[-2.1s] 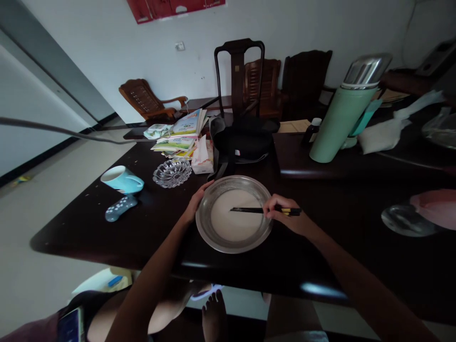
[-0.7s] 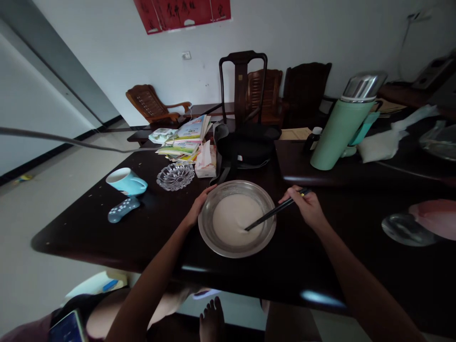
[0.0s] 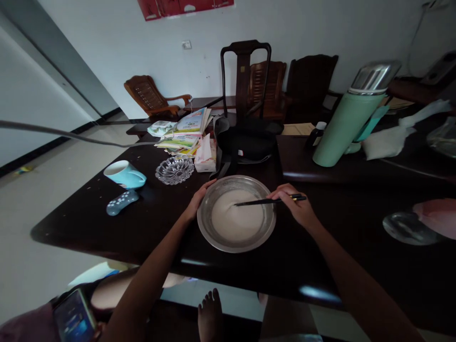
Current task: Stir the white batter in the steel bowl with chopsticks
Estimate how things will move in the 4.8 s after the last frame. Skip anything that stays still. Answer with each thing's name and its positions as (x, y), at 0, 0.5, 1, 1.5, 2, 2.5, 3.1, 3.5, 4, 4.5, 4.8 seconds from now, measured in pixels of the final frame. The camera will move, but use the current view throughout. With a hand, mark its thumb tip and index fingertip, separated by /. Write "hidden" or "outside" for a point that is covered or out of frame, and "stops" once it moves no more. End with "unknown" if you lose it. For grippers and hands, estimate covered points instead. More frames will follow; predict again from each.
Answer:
right hand: (279, 192)/(273, 201) (285, 188)/(278, 197) (288, 186)/(282, 194) (286, 188)/(279, 196) (281, 192)/(274, 199) (278, 195)/(271, 202) (283, 189)/(277, 197) (281, 191)/(274, 198) (286, 187)/(278, 197) (287, 187)/(280, 198) (280, 192)/(272, 200)

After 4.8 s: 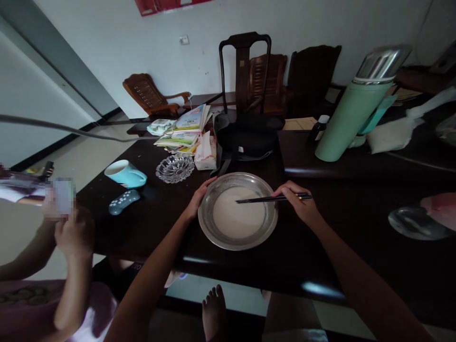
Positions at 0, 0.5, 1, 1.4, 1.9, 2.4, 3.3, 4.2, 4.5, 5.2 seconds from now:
right hand: (281, 188)/(274, 196) (286, 184)/(278, 194) (287, 184)/(280, 194) (290, 182)/(282, 192) (288, 183)/(281, 194) (281, 187)/(275, 198) (278, 191)/(271, 201) (279, 190)/(272, 199) (281, 188)/(274, 198) (289, 183)/(282, 193)

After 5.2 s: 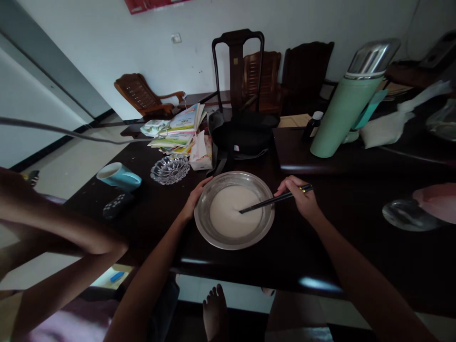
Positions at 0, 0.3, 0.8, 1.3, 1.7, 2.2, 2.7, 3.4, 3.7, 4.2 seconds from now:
left hand: (203, 186)/(212, 177) (204, 186)/(212, 177) (201, 185)/(207, 174) (200, 181)/(194, 171) (201, 182)/(180, 168) (192, 181)/(173, 170) (199, 182)/(208, 182) stops
right hand: (284, 180)/(278, 191) (276, 186)/(270, 196) (276, 186)/(269, 196) (281, 183)/(274, 194) (279, 183)/(272, 194) (280, 182)/(273, 193) (279, 184)/(273, 195) (283, 181)/(277, 193) (278, 184)/(272, 195) (284, 180)/(277, 191)

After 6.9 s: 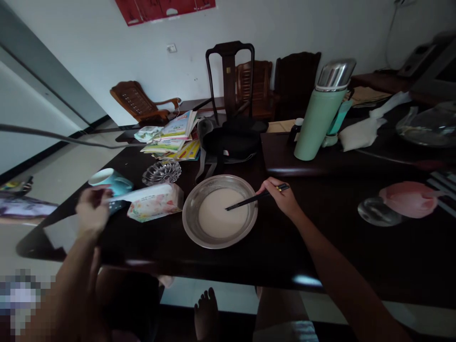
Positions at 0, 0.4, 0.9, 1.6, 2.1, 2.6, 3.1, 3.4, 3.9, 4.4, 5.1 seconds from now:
black chopsticks: (257, 198) (254, 200) (258, 194) (244, 202) (246, 200) (250, 198) (258, 196) (245, 199) (252, 195) (254, 195) (245, 203)
pink tissue pack: (155, 203) (165, 191) (190, 168) stops
right hand: (263, 182)/(258, 194) (259, 184)/(255, 197) (265, 179)/(261, 191) (253, 191)/(250, 200) (253, 192)/(250, 201) (255, 190)/(251, 200) (261, 185)/(257, 197) (251, 195)/(249, 204) (258, 187)/(255, 198) (259, 187)/(253, 197) (252, 194)/(249, 203)

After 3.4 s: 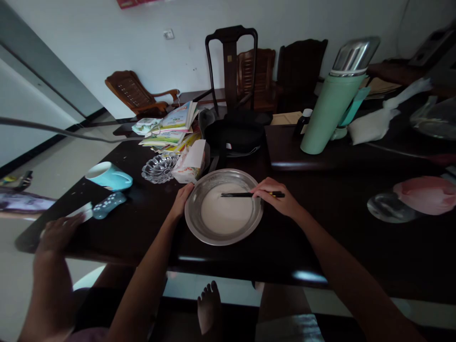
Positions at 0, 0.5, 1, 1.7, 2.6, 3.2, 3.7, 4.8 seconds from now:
black chopsticks: (252, 195) (259, 190) (261, 191) (252, 198) (260, 192) stops
left hand: (196, 185)/(193, 194) (196, 184)/(192, 194) (196, 185)/(194, 193) (196, 185)/(191, 194) (195, 185)/(192, 194) (140, 205)/(142, 208) unknown
right hand: (259, 190)/(255, 199) (267, 182)/(262, 193) (267, 181)/(260, 192) (260, 189)/(256, 199) (266, 182)/(261, 193) (270, 179)/(265, 193) (268, 182)/(264, 196) (267, 182)/(262, 194)

